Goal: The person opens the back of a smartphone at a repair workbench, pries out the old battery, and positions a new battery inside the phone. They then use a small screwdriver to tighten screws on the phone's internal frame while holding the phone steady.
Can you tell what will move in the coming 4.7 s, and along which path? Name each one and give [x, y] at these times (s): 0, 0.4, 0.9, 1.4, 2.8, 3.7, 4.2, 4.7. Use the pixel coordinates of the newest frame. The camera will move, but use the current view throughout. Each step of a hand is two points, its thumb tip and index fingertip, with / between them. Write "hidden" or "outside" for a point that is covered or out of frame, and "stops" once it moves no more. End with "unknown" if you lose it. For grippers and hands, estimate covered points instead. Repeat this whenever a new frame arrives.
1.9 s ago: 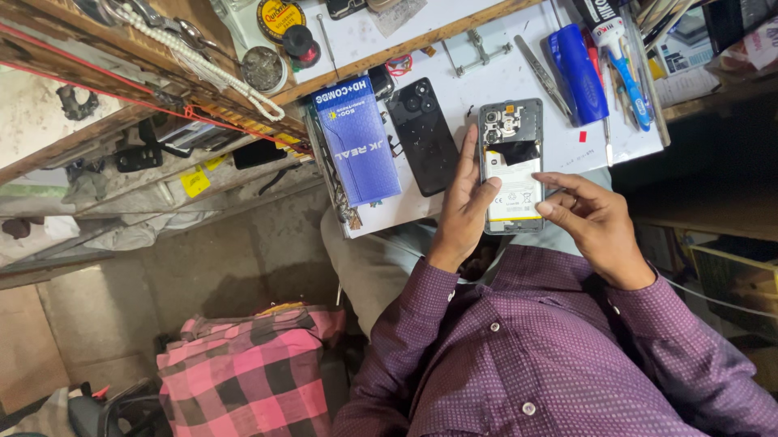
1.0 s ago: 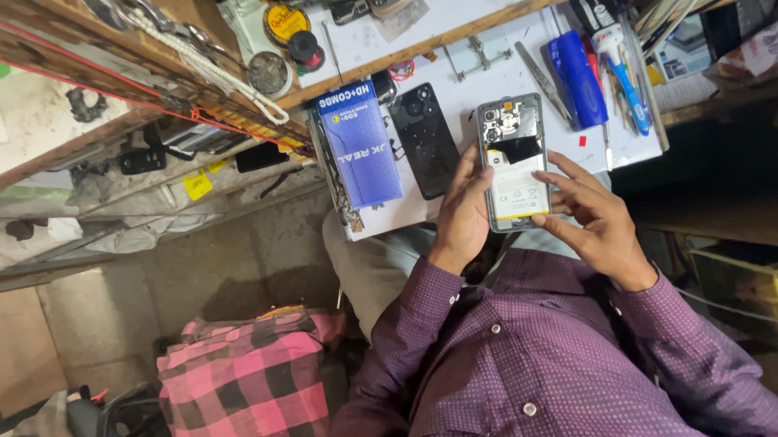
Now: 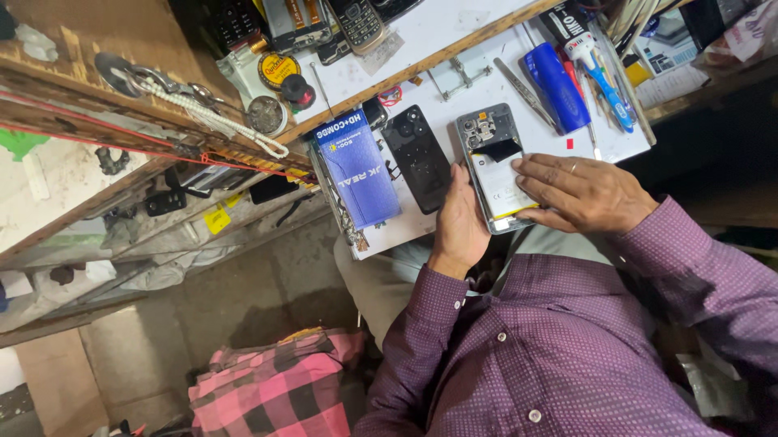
opened smartphone body: [497, 169] [504, 171] [511, 174] [513, 179] [520, 187] stops
white phone battery with yellow edge: [504, 185] [509, 178] [518, 177] [520, 180] [527, 193] [521, 197] stops
left hand: [453, 168]/[489, 147] [463, 168]/[498, 152] [477, 177]/[490, 149] [478, 181]/[489, 150] [493, 178]/[489, 152] [490, 178]/[489, 157] [485, 182]/[486, 157] [485, 183]/[486, 156]
right hand: [528, 213]/[523, 174] [534, 199]/[542, 178] [542, 198]/[553, 175] [544, 199]/[551, 178] [548, 215]/[557, 199] [536, 224]/[543, 207] [537, 232]/[543, 215] [534, 232]/[541, 217]

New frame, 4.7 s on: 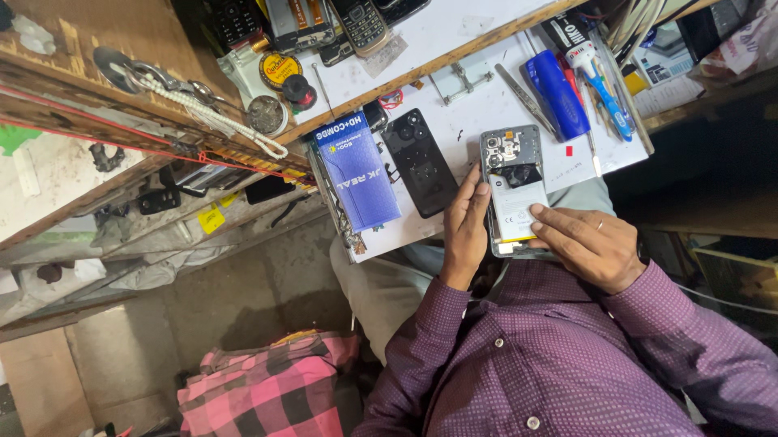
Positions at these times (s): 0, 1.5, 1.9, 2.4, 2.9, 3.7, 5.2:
opened smartphone body: [517, 191] [524, 184] [524, 182] [522, 186] [528, 204] [530, 209] [500, 186]
white phone battery with yellow edge: [519, 208] [528, 205] [528, 203] [527, 207] [530, 220] [530, 225] [505, 203]
left hand: [484, 187]/[485, 161] [509, 195]/[495, 163] [511, 198]/[501, 171] [508, 196]/[499, 170] [515, 207]/[507, 176] [515, 211]/[508, 179] [489, 196]/[472, 162]
right hand: [532, 238]/[539, 223] [539, 231]/[546, 188] [536, 225]/[552, 182] [537, 218]/[546, 172] [531, 191]/[533, 174] [530, 172]/[533, 158] [516, 211]/[519, 165]

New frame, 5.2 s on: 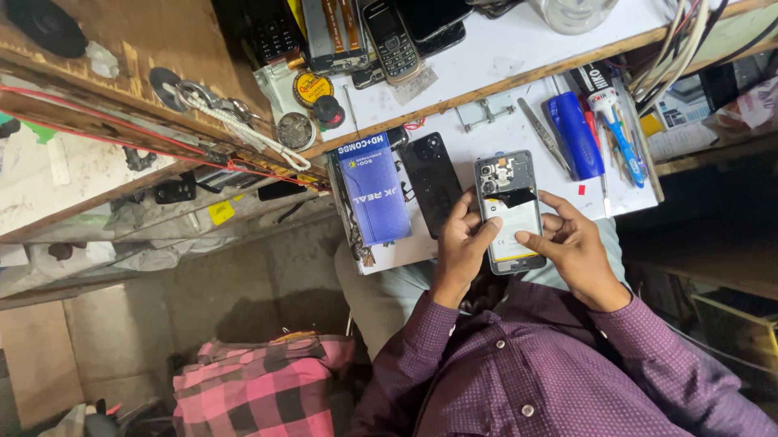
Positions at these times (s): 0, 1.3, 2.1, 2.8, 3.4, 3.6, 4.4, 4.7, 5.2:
opened smartphone body: [509, 212] [502, 240] [471, 227] [479, 223] [455, 229] [435, 244] [377, 277] [379, 279] [384, 276]
white phone battery with yellow edge: [513, 229] [509, 259] [483, 243] [493, 241] [469, 245] [449, 260] [392, 293] [394, 294] [397, 290]
left hand: [498, 221]/[485, 185] [496, 232]/[498, 227] [461, 219]/[461, 211] [470, 215]/[468, 207] [442, 219]/[445, 212] [423, 234]/[424, 221] [364, 268]/[362, 256] [366, 269]/[365, 257] [372, 263]/[371, 250]
right hand: [523, 238]/[531, 193] [517, 233]/[510, 218] [517, 259]/[504, 241] [506, 250]/[500, 229] [493, 254]/[481, 246] [503, 250]/[489, 240] [496, 214]/[507, 211] [495, 212]/[506, 209] [498, 210]/[499, 212]

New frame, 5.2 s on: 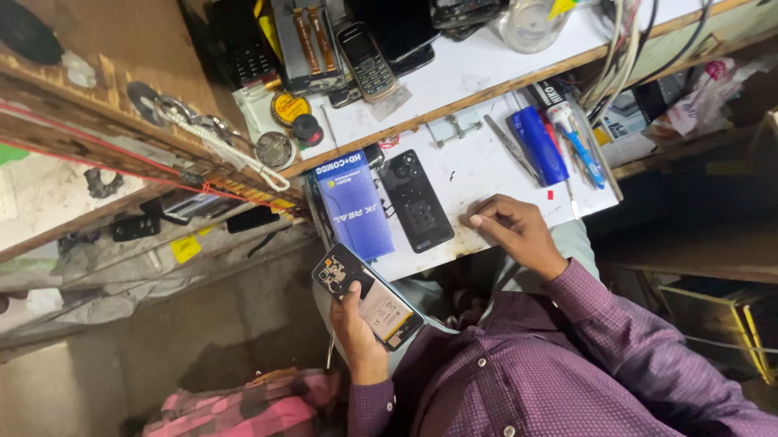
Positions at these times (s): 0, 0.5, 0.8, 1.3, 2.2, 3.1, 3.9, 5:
opened smartphone body: [368, 297] [374, 294] [379, 294] [402, 263] [416, 267] [402, 275] [405, 279] [448, 252]
white phone battery with yellow edge: [383, 311] [388, 307] [393, 310] [413, 281] [428, 285] [415, 290] [416, 294] [455, 267]
small red screwdriver: [551, 131] [551, 131] [546, 121] [541, 125] [559, 141] [550, 190] [482, 232] [533, 210]
left hand: [355, 285]/[353, 272] [360, 282]/[360, 267] [367, 282]/[366, 268] [390, 251]/[390, 237] [405, 254]/[405, 238] [392, 263]/[386, 249] [394, 266]/[378, 246] [444, 237]/[432, 211]
right hand: [476, 221]/[476, 224] [564, 143]/[555, 130] [561, 139]/[552, 129] [547, 144]/[547, 130] [580, 151]/[575, 145] [546, 200]/[562, 179] [485, 238]/[498, 234] [540, 210]/[549, 194]

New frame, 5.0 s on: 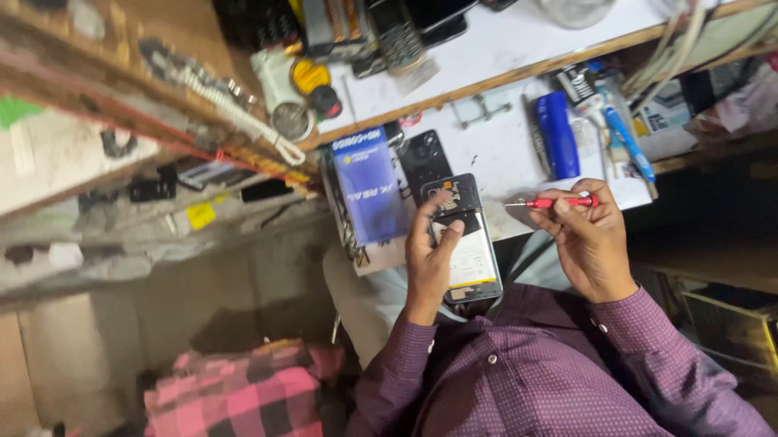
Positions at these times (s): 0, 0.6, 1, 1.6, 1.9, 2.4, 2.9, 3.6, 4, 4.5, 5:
opened smartphone body: [462, 239] [497, 227] [494, 227] [493, 226] [493, 227] [495, 228] [494, 230] [493, 229] [483, 214] [513, 210] [507, 197]
white phone battery with yellow edge: [468, 255] [500, 246] [498, 246] [498, 247] [498, 248] [500, 249] [499, 250] [497, 248] [494, 232] [520, 225] [512, 212]
small red screwdriver: [557, 203] [565, 205] [569, 208] [569, 211] [570, 212] [574, 214] [573, 213] [579, 210] [559, 211] [569, 238] [551, 239]
left hand: [459, 224]/[448, 196] [505, 215]/[507, 208] [501, 217]/[504, 214] [505, 220]/[503, 215] [507, 221]/[504, 214] [508, 224]/[507, 216] [507, 223]/[506, 215] [499, 218]/[501, 217] [489, 200]/[487, 201] [504, 218]/[506, 220] [509, 275]/[510, 274]
right hand: [563, 203]/[574, 187] [568, 208]/[582, 188] [570, 211]/[586, 194] [568, 216]/[588, 200] [569, 215]/[588, 201] [572, 217]/[590, 204] [572, 216]/[591, 201] [584, 208]/[609, 178] [555, 224]/[557, 194] [545, 245]/[546, 227] [527, 251]/[533, 221]

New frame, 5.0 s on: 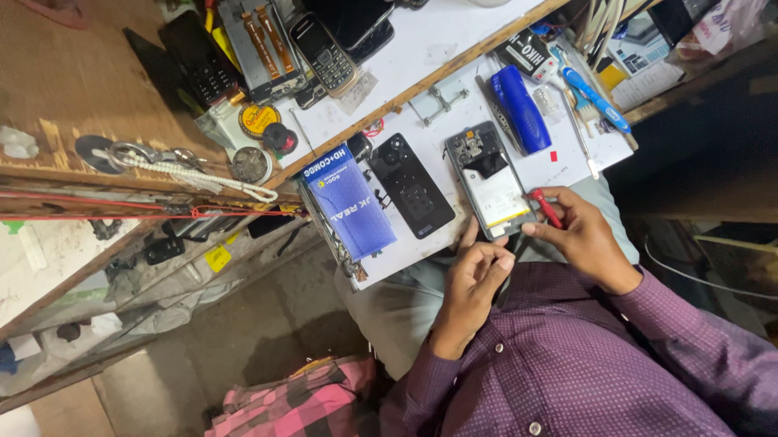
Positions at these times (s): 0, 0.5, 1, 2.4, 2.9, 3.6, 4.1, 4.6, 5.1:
white phone battery with yellow edge: [498, 195] [498, 184] [499, 183] [499, 183] [499, 183] [499, 183] [503, 182] [509, 187] [502, 213]
small red screwdriver: [548, 211] [550, 199] [589, 193] [557, 185] [541, 200] [593, 189] [568, 210] [577, 212] [574, 232]
left hand: [508, 259]/[510, 257] [447, 231]/[446, 230] [426, 221]/[424, 215] [420, 203]/[425, 208] [478, 209]/[476, 204] [499, 245]/[507, 257] [493, 241]/[502, 234] [500, 225]/[497, 205] [501, 212]/[496, 198]
right hand: [526, 229]/[526, 197] [539, 207]/[538, 201] [586, 173]/[573, 185] [555, 186]/[562, 181] [541, 203]/[544, 197] [574, 189]/[576, 175] [540, 203]/[535, 216] [546, 210]/[541, 222] [547, 237]/[539, 238]

